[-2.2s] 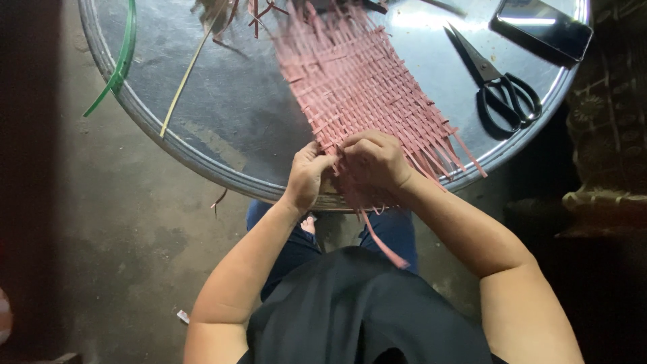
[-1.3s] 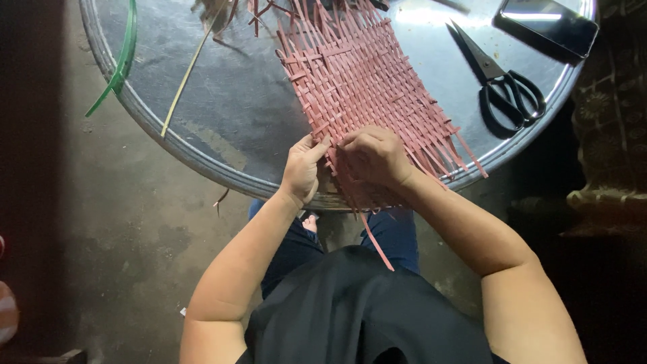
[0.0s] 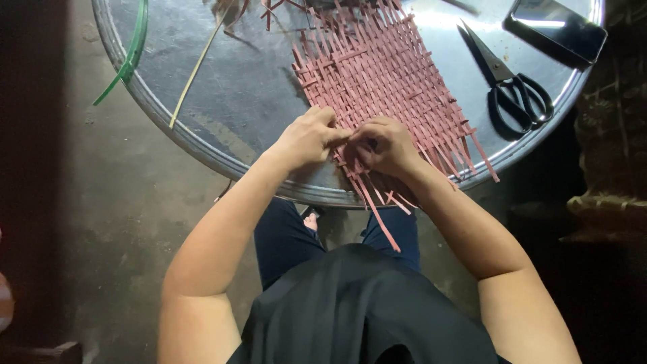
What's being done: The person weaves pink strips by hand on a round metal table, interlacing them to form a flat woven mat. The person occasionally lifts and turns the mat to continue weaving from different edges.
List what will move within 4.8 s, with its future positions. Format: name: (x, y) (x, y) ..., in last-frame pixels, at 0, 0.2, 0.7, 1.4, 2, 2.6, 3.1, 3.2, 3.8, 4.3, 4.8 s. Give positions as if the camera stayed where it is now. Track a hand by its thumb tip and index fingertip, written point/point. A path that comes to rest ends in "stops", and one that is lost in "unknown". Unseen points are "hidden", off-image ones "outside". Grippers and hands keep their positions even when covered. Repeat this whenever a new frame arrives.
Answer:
left hand: (337, 142)/(348, 137) (341, 140)/(346, 135) (331, 141)/(332, 142) (334, 138)/(332, 141) (332, 148)/(335, 142) (326, 146)/(330, 141) (331, 122)/(329, 125) (331, 122)/(331, 126) (329, 140)/(330, 133) (333, 149)/(335, 145) (343, 164)/(344, 158)
right hand: (358, 147)/(355, 142) (361, 146)/(353, 141) (359, 144)/(355, 140) (365, 141)/(358, 139) (354, 139)/(349, 138) (346, 132)/(344, 133) (343, 129)/(340, 129) (344, 126)/(342, 128) (348, 141)/(340, 139) (365, 153)/(355, 140) (364, 153)/(360, 142)

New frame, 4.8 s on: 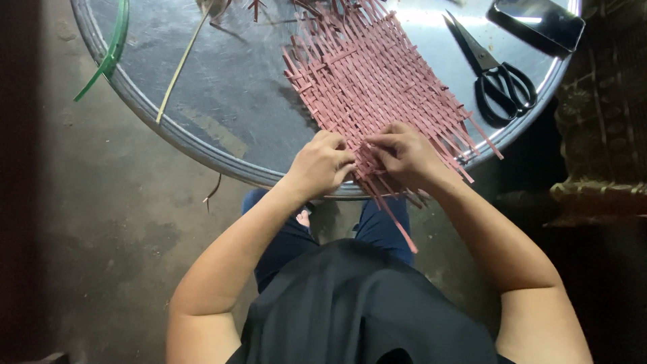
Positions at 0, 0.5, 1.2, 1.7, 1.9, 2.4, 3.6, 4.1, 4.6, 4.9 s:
left hand: (352, 167)/(353, 161) (355, 168)/(355, 162) (353, 161)/(352, 160) (350, 160)/(347, 159) (345, 160)/(342, 161) (343, 160)/(343, 160) (344, 164)/(349, 155) (349, 159)/(346, 157) (351, 158)/(350, 152) (351, 157)/(354, 147)
right hand: (375, 152)/(370, 142) (375, 155)/(375, 138) (385, 150)/(369, 140) (376, 156)/(372, 157) (372, 157)/(372, 156) (371, 160)/(372, 153) (362, 164)/(364, 159) (364, 164)/(361, 160) (367, 167)/(370, 165) (367, 166)/(372, 166)

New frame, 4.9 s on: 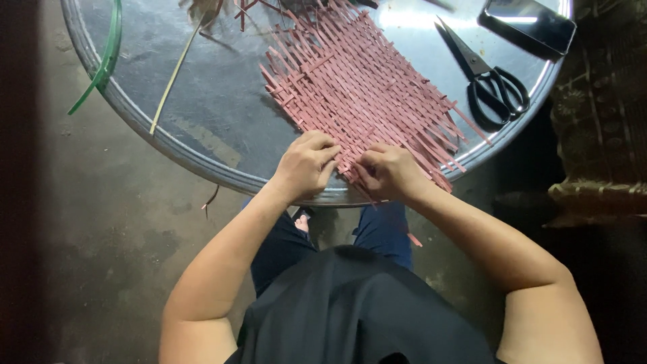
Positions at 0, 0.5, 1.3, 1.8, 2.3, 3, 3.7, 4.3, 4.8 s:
left hand: (338, 161)/(340, 150) (339, 161)/(341, 150) (339, 164)/(339, 152) (340, 164)/(340, 152) (337, 148)/(333, 154) (336, 153)/(336, 154) (340, 150)/(341, 147) stops

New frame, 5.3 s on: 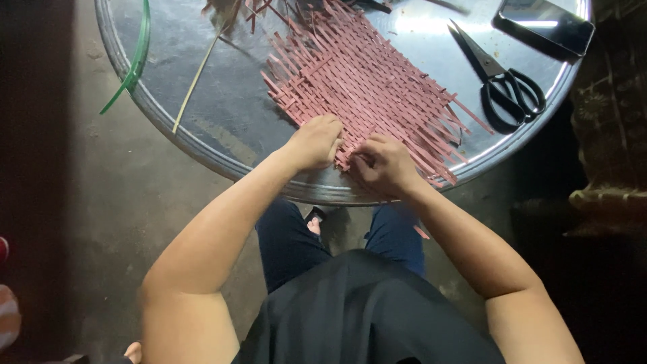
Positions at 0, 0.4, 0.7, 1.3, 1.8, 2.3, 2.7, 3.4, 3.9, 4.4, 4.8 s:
left hand: (340, 144)/(336, 137) (343, 136)/(334, 136) (342, 147)/(339, 145) (334, 134)/(328, 136) (335, 133)/(325, 129) (335, 138)/(327, 142) (335, 140)/(328, 143) (335, 138)/(326, 141) (334, 136)/(326, 140) (326, 130)/(324, 127) (316, 127)/(321, 135)

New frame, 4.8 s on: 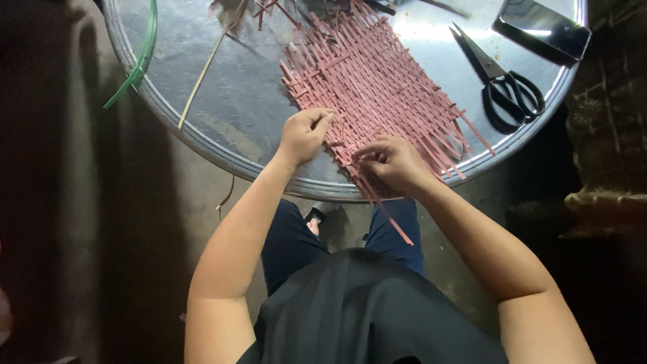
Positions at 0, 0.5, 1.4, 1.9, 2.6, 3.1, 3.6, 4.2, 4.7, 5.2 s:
left hand: (330, 117)/(333, 125) (346, 132)/(339, 134) (335, 124)/(336, 126) (332, 120)/(336, 127) (330, 124)/(332, 117) (326, 128)/(329, 123) (335, 130)/(332, 125) (333, 125)/(332, 116) (326, 123)/(321, 125) (331, 120)/(323, 123)
right hand: (361, 166)/(355, 157) (359, 165)/(352, 156) (364, 160)/(359, 152) (347, 141)/(339, 134) (344, 140)/(338, 135) (350, 130)/(342, 132) (352, 124)/(345, 121) (338, 131)/(332, 116) (333, 138)/(331, 123) (331, 130)/(326, 124)

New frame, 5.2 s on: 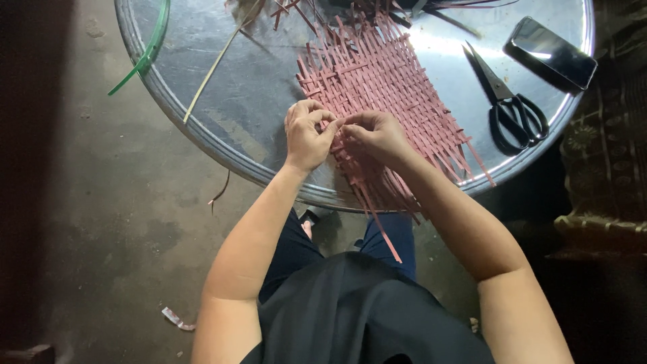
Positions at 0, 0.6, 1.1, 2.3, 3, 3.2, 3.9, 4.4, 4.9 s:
left hand: (343, 122)/(334, 124) (331, 126)/(318, 112) (342, 131)/(335, 110) (338, 113)/(337, 107) (348, 111)/(345, 106) (348, 112)/(346, 107) (348, 111)/(346, 104) (344, 112)/(340, 106) (345, 117)/(341, 110)
right hand: (341, 132)/(337, 125) (351, 123)/(347, 126) (350, 131)/(351, 132) (349, 146)/(347, 146) (344, 143)/(347, 147) (348, 143)/(350, 148) (339, 140)/(337, 144) (346, 145)/(350, 146) (352, 152)/(356, 156)

